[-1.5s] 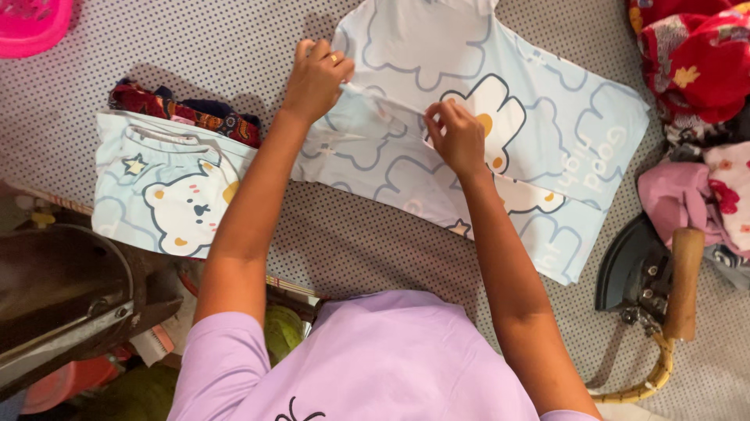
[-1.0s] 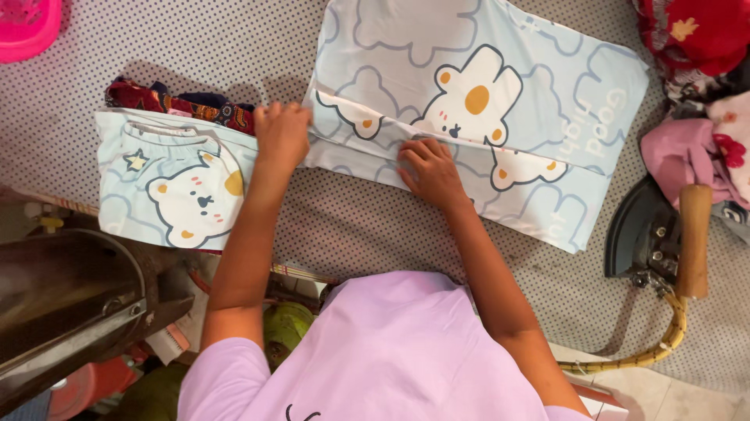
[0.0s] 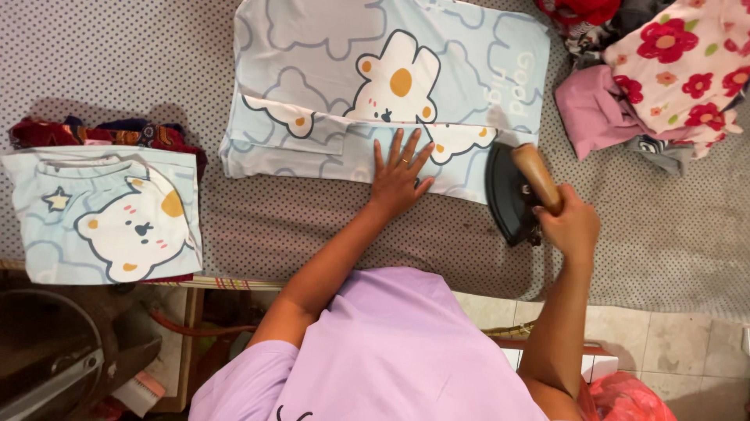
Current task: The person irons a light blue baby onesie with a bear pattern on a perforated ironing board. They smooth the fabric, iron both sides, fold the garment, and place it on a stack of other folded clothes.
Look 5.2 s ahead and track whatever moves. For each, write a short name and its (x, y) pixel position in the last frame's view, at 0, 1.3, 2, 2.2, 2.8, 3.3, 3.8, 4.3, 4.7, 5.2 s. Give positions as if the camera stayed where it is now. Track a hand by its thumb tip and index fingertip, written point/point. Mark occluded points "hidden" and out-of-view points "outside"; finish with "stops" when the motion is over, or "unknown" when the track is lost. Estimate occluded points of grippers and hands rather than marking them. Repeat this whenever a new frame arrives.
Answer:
black iron with wooden handle: (520, 191) (437, 147) (324, 116) (308, 124) (274, 113) (266, 125) (357, 129) (475, 159) (506, 182) (548, 159)
left hand: (431, 179)/(431, 144) (284, 122)/(274, 98) (233, 114)/(214, 116) (228, 113)/(217, 119) (220, 117)/(214, 123) (221, 120)/(206, 101) (238, 127)/(231, 99) (260, 124)/(256, 90) (375, 150)/(360, 111) (377, 148)/(366, 112)
right hand: (541, 206)/(561, 194) (454, 154)/(465, 147) (322, 121)/(337, 102) (311, 128)/(320, 103) (275, 118)/(289, 99) (262, 136)/(273, 113) (361, 139)/(372, 118) (482, 165)/(500, 158) (520, 189)/(537, 182) (566, 163)/(586, 160)

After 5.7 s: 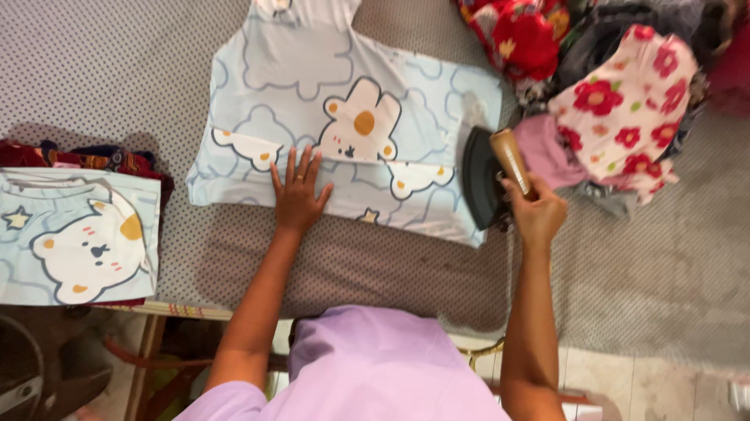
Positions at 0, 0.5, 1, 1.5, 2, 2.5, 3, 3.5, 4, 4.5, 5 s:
light blue bear-print shirt: (348, 124) (348, 124) (348, 124) (348, 124) (348, 124) (348, 124) (348, 124) (348, 124) (359, 125) (341, 183) (351, 189)
black iron with wooden handle: (495, 174) (445, 106) (395, 90) (361, 87) (365, 82) (468, 77) (499, 143) (534, 183) (530, 196) (530, 196) (549, 199)
left hand: (331, 186)/(318, 154) (335, 152)/(326, 140) (342, 130)/(326, 100) (331, 121)/(313, 94) (338, 121)/(309, 92) (353, 124)/(346, 100) (351, 126)/(346, 102) (307, 131)/(305, 111) (220, 170)/(193, 168) (193, 247)/(165, 237) (351, 203)/(340, 168)
right hand: (507, 179)/(526, 174) (451, 101)/(472, 96) (403, 91)/(419, 77) (369, 89)/(381, 72) (367, 81)/(387, 75) (474, 73)/(497, 76) (510, 146)/(530, 152) (549, 186)/(573, 185) (454, 231)/(450, 220) (471, 282)/(465, 271) (564, 205)/(588, 205)

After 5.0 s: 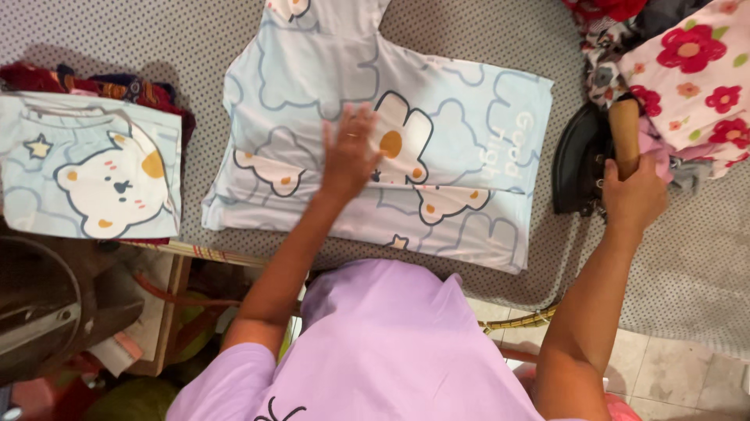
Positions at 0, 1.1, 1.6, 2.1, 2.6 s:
black iron with wooden handle: (595, 158) (493, 102) (421, 89) (398, 133) (365, 83)
left hand: (380, 152)/(370, 112) (387, 122)/(374, 83) (278, 96)/(264, 68) (236, 88)/(225, 89) (238, 85)/(222, 85)
right hand: (610, 166)/(638, 167) (508, 103)/(525, 79) (433, 89)/(444, 64) (421, 145)/(422, 119) (372, 91)/(382, 65)

